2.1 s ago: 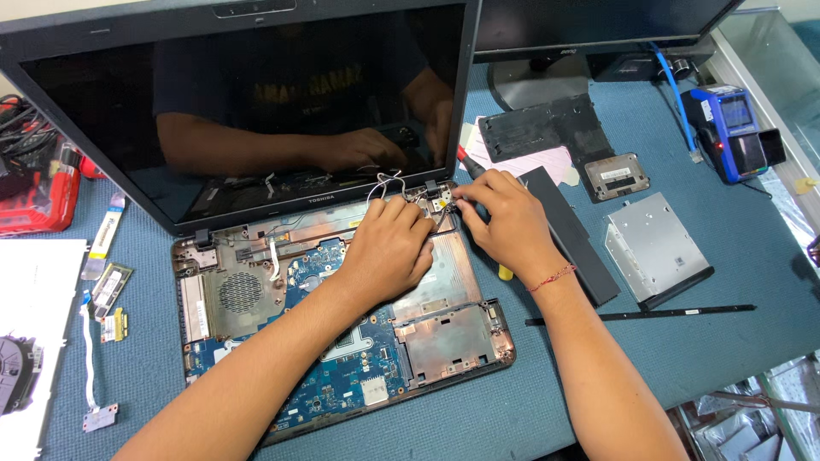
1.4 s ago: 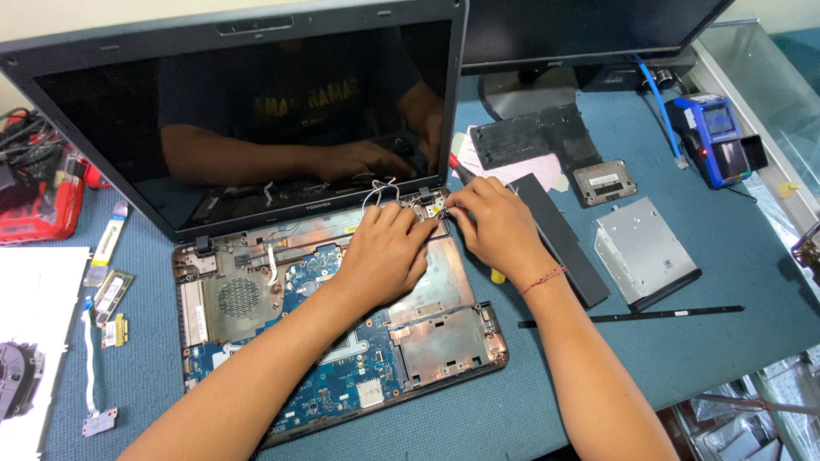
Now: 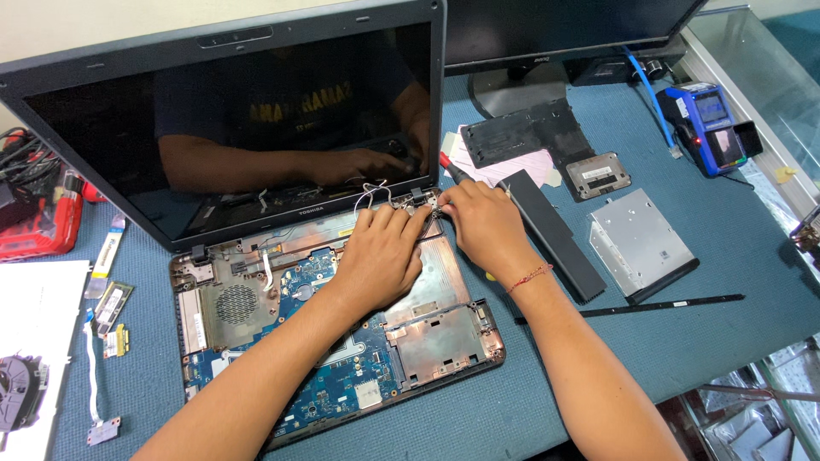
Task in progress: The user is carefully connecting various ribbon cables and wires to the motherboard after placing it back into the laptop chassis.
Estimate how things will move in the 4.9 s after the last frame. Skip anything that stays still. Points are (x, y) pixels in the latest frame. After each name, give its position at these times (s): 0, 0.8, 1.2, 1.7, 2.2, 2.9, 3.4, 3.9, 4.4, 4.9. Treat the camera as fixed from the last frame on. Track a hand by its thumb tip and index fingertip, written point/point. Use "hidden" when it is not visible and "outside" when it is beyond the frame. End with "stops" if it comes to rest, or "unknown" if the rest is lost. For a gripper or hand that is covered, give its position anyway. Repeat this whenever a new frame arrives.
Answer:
left hand: (420, 253)/(428, 210) (418, 255)/(424, 211) (419, 253)/(433, 218) (420, 252)/(436, 226) (420, 254)/(435, 226) (420, 252)/(434, 223) (419, 252)/(433, 221) (426, 245)/(421, 195) (438, 218)/(436, 211) (436, 214)/(436, 209)
right hand: (446, 208)/(448, 208) (448, 214)/(448, 210) (451, 211)/(448, 208) (448, 214)/(450, 210) (445, 208)/(447, 206) (444, 208)/(446, 204) (448, 215)/(452, 204) (438, 222)/(433, 199) (450, 221)/(451, 210) (452, 209)/(448, 208)

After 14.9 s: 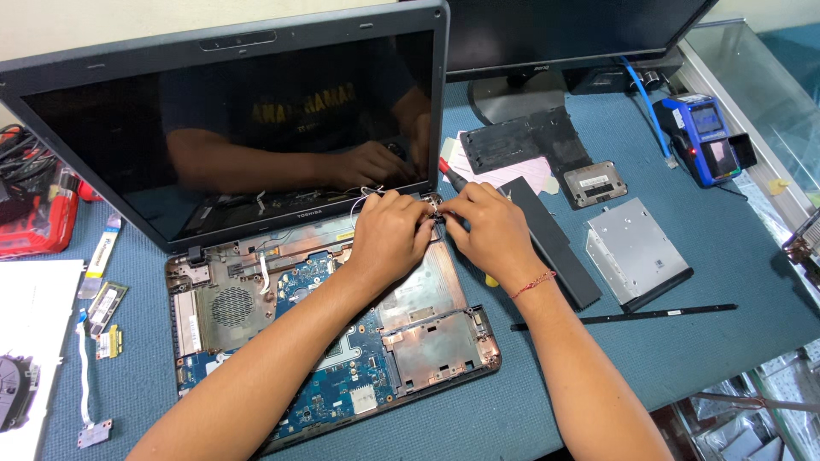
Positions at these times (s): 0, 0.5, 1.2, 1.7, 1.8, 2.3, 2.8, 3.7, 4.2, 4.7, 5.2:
right hand: (447, 214)/(445, 212) (446, 217)/(444, 212) (447, 214)/(443, 211) (448, 212)/(441, 205) (455, 209)/(446, 200) (453, 218)/(447, 198) (489, 184)/(499, 157) (486, 186)/(497, 158) (466, 196)/(473, 167) (452, 214)/(456, 185) (446, 216)/(452, 184)

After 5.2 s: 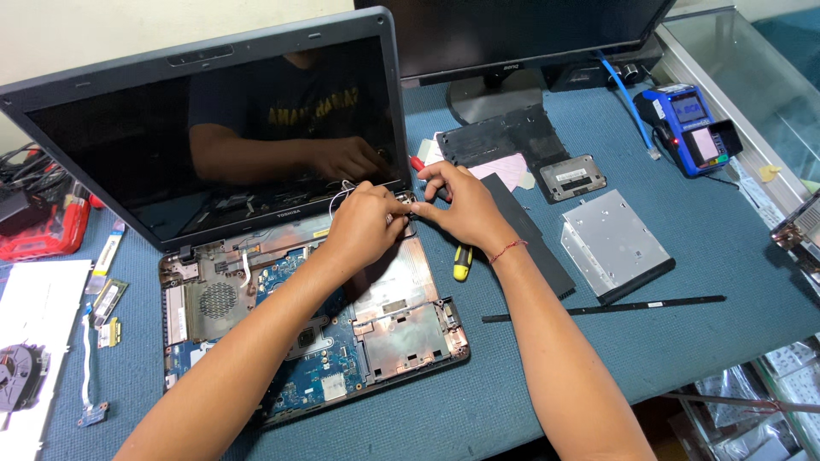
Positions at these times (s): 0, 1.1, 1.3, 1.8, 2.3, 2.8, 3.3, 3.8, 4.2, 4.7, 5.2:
thin white antenna wires: (342, 191) (342, 191) (342, 191) (342, 191) (342, 191) (342, 191) (355, 210) (364, 223) (366, 221) (367, 237) (361, 237)
power jack with red-black cable: (409, 211) (406, 215) (406, 216) (398, 232) (383, 235) (367, 241) stops
left hand: (401, 221)/(404, 214) (394, 233)/(396, 226) (396, 236)/(397, 235) (384, 260)/(388, 245) (370, 267)/(372, 245) (361, 264)/(357, 234) (351, 252)/(342, 238) (346, 234)/(337, 230) (348, 243)/(336, 229) (346, 257)/(344, 222) (334, 239)/(339, 219)
right hand: (416, 212)/(421, 181) (417, 213)/(424, 188) (416, 212)/(422, 189) (416, 224)/(409, 215) (412, 236)/(401, 230) (404, 241)/(391, 237) (395, 238)/(377, 222) (385, 216)/(387, 216) (394, 203)/(395, 206) (383, 215)/(386, 217) (378, 222)/(382, 224)

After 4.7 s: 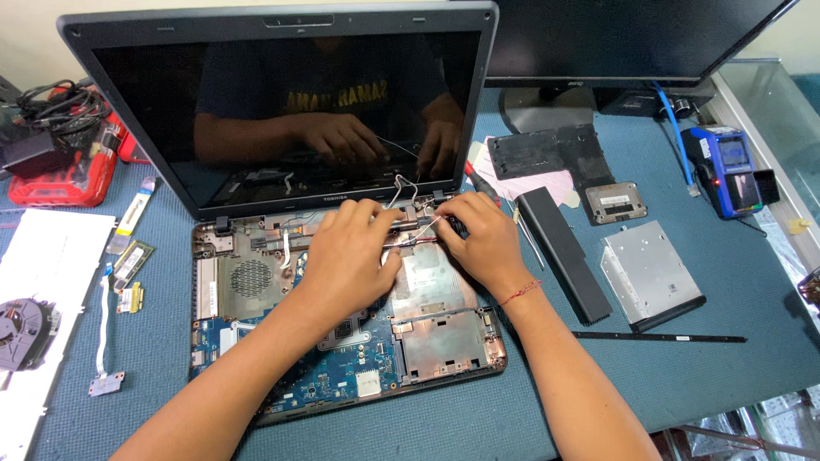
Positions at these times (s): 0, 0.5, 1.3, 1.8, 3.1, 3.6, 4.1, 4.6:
thin white antenna wires: (415, 234) (406, 234) (407, 226) (408, 219) (401, 236) (398, 240) (398, 240) (442, 214)
left hand: (395, 253)/(398, 217) (383, 232)/(390, 212) (403, 229)/(407, 222) (395, 224)/(404, 215) (392, 243)/(401, 231) (391, 243)/(398, 231) (383, 231)/(390, 218) (383, 239)/(397, 218)
right hand: (437, 215)/(440, 218) (430, 221)/(435, 224) (437, 211)/(430, 202) (424, 209)/(428, 206) (430, 219)/(427, 222) (454, 216)/(441, 197) (411, 235)/(422, 230) (461, 211)/(457, 205)

